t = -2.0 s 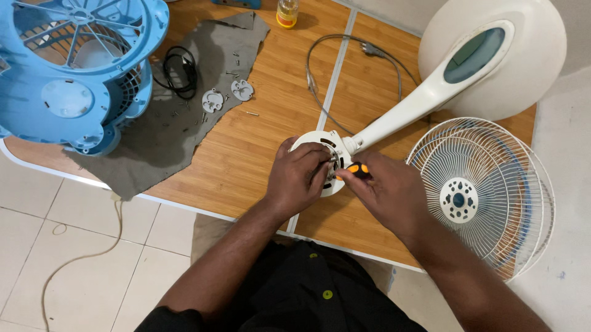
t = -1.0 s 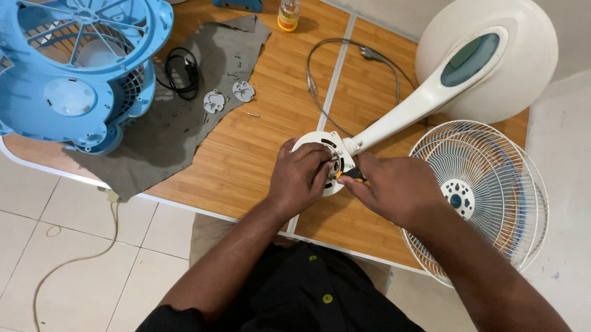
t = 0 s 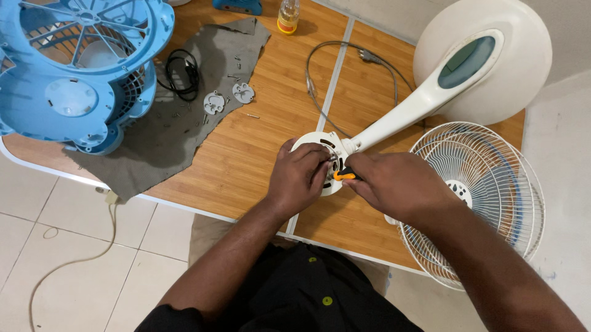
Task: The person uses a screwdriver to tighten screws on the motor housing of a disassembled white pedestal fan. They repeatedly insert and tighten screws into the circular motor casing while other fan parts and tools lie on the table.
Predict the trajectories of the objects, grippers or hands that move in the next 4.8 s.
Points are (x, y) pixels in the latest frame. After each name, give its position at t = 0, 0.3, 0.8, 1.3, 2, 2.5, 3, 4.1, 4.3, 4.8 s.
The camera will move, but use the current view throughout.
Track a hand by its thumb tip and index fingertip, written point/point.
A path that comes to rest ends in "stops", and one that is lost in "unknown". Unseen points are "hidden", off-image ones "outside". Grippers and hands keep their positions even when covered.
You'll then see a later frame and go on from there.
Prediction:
orange and black screwdriver: (344, 175) (346, 171) (356, 170) (382, 167) (390, 146) (363, 128) (356, 128) stops
white pedestal fan motor housing: (320, 163) (320, 163) (323, 165) (328, 163) (333, 161) (328, 168) stops
left hand: (329, 165)/(328, 159) (327, 166)/(328, 158) (328, 168)/(329, 160) (331, 178)/(316, 132) (319, 184)/(289, 135) (294, 141)/(285, 125) (249, 73)/(242, 74) (244, 78)/(245, 73) (262, 76)/(259, 74) (313, 145)/(316, 141)
right hand: (349, 188)/(357, 170) (342, 182)/(365, 170) (356, 181)/(364, 165) (398, 172)/(399, 160) (404, 155)/(401, 144) (379, 137)/(378, 129) (372, 133)/(369, 127) stops

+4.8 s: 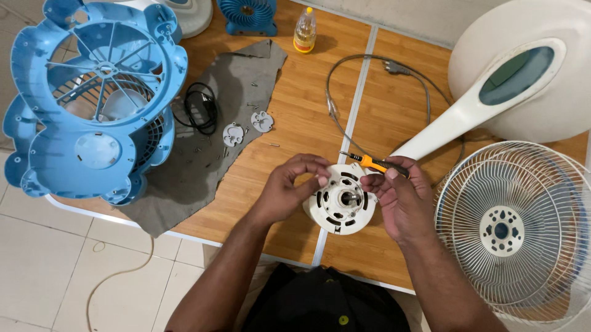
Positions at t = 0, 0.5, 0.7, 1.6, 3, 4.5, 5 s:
orange and black screwdriver: (373, 164) (370, 164) (370, 165) (355, 203) (339, 205) (339, 200) (345, 203)
white pedestal fan motor housing: (343, 199) (343, 197) (343, 196) (339, 193) (336, 192) (337, 187) (339, 184)
small metal screw: (328, 181) (332, 205) (332, 204) (330, 204) (324, 204) (323, 201) hidden
left hand: (323, 182)/(327, 177) (325, 213)/(330, 204) (326, 211)/(329, 202) (324, 209)/(328, 201) (327, 221)/(323, 185) (339, 237)/(308, 162) (342, 235)/(307, 160)
right hand: (392, 172)/(389, 161) (389, 172)/(386, 162) (388, 171)/(385, 161) (360, 215)/(362, 192) (337, 218)/(345, 196) (343, 209)/(344, 178) (340, 205)/(344, 186)

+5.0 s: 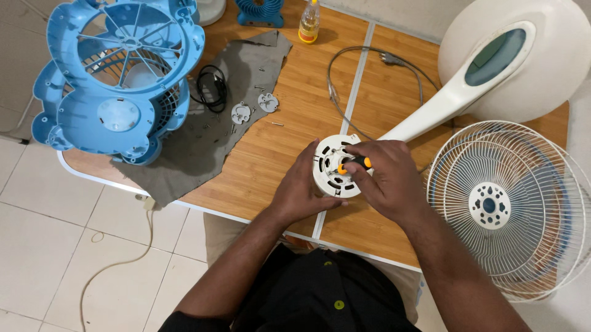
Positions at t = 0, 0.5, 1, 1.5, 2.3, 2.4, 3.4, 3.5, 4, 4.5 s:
orange and black screwdriver: (351, 166) (348, 165) (348, 164) (344, 164) stops
left hand: (346, 207)/(314, 139) (341, 203)/(328, 167) stops
right hand: (347, 168)/(350, 151) (343, 167)/(348, 152) (334, 173)/(347, 153) (340, 173)/(342, 152) (343, 169)/(338, 152) (341, 168)/(344, 148) (339, 163)/(363, 153) (335, 165)/(342, 144) (341, 160)/(343, 146) (341, 168)/(352, 152)

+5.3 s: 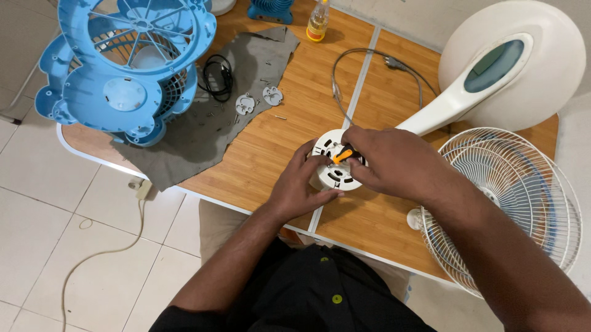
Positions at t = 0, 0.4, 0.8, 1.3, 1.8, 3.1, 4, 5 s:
orange and black screwdriver: (343, 156) (342, 156) (343, 153) (342, 155) (347, 154) (354, 157) stops
left hand: (342, 196)/(329, 159) (333, 169)/(330, 157) (333, 168)/(331, 158) (334, 173)/(331, 157) (336, 178)/(333, 155) (354, 202)/(323, 140) (352, 197)/(326, 142) (345, 153)/(359, 147)
right hand: (353, 168)/(356, 149) (342, 169)/(365, 152) (352, 162)/(352, 144) (351, 162)/(345, 145) (350, 161)/(371, 151) (366, 162)/(359, 148) (367, 166)/(378, 146) (360, 168)/(363, 150)

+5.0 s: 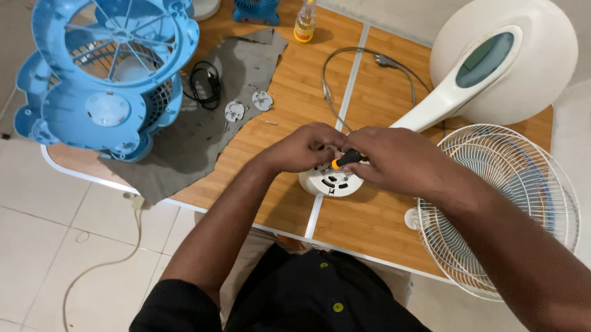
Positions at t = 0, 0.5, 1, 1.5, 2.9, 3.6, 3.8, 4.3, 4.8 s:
orange and black screwdriver: (344, 160) (356, 163) (360, 157) (364, 148) (352, 158) (355, 157) (355, 160) (355, 161) (361, 165)
white pedestal fan motor housing: (333, 170) (338, 171) (345, 174) (345, 172) stops
left hand: (334, 154)/(348, 148) (344, 166)/(356, 164) (355, 165)/(360, 164) (356, 160)/(358, 161) (351, 165)/(345, 167) (351, 165)/(357, 165) (349, 166)/(355, 166) (347, 169)/(354, 168) (328, 172)/(341, 161)
right hand: (347, 172)/(350, 152) (355, 174)/(358, 153) (360, 166)/(360, 148) (359, 156)/(362, 132) (360, 164)/(357, 142) (357, 162)/(366, 141) (364, 165)/(364, 138) (355, 166)/(358, 144) (357, 170)/(372, 153)

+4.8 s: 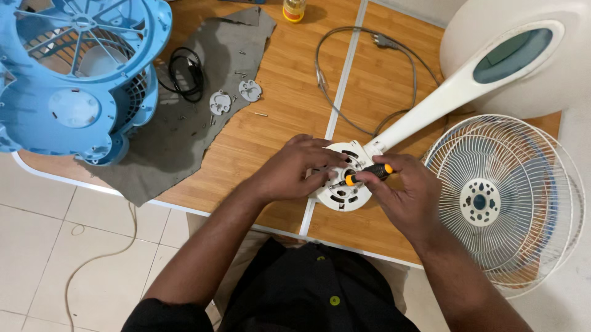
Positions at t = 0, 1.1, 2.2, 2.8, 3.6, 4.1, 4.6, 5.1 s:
orange and black screwdriver: (364, 174) (390, 162) (385, 160) (374, 154) (366, 152) (351, 155) (345, 158) (345, 159)
left hand: (328, 178)/(342, 166) (335, 193)/(333, 185) (337, 167)/(335, 162) (328, 171)/(336, 160) (342, 221)/(325, 145) stops
right hand: (359, 180)/(377, 161) (413, 154)/(419, 147) (394, 159)/(403, 145) (376, 158)/(385, 139) (366, 160)/(375, 136) (347, 167)/(358, 148) (342, 164)/(351, 150) (346, 157)/(368, 150)

